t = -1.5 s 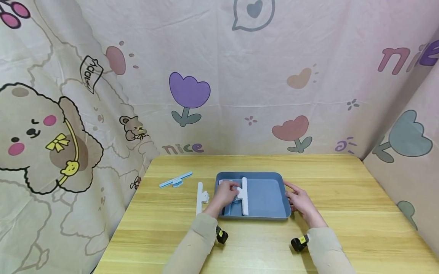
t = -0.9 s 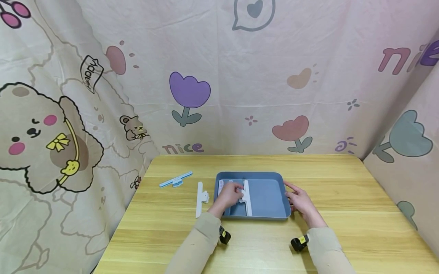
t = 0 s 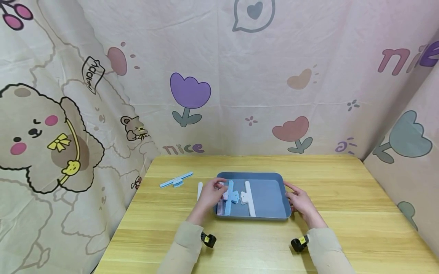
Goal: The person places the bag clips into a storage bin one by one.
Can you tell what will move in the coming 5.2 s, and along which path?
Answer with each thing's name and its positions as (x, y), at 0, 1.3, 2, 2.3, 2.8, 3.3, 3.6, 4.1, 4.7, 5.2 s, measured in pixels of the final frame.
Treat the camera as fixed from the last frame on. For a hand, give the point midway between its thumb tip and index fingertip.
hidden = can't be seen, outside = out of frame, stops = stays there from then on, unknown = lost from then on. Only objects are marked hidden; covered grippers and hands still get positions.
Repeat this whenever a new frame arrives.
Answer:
light blue bag clip: (177, 180) (177, 180) (176, 179) (176, 180) (175, 183) (175, 186) (174, 186) (176, 186) (183, 185) (192, 181)
left hand: (222, 186) (177, 183) (178, 182) (176, 183) (172, 188) (172, 190) (172, 191) (168, 191) (169, 188) (180, 184)

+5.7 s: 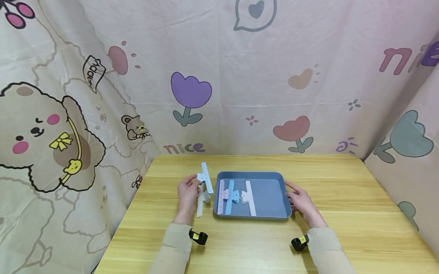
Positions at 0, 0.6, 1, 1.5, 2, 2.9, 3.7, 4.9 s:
light blue bag clip: (206, 177) (232, 179) (244, 186) (252, 192) (254, 195) (261, 197) stops
left hand: (193, 180) (219, 180) (232, 186) (242, 190) (245, 194) (227, 188) (212, 188) (205, 189)

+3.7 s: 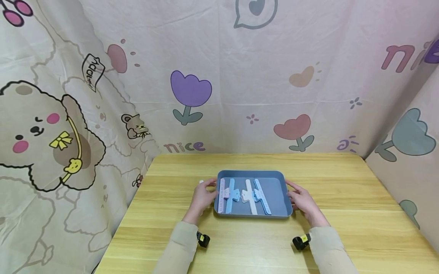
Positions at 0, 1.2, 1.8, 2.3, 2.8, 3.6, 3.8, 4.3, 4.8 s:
left hand: (212, 187) (205, 187) (201, 191) (202, 190) (199, 193) (190, 194) (188, 191) (187, 188) (189, 195)

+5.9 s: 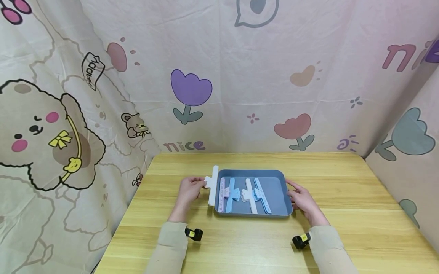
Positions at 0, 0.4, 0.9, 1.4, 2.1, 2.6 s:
white bag clip: (213, 185) (225, 184) (244, 184) (256, 188) (264, 191) (266, 192)
left hand: (201, 183) (214, 181) (232, 184) (244, 187) (254, 189) (258, 190)

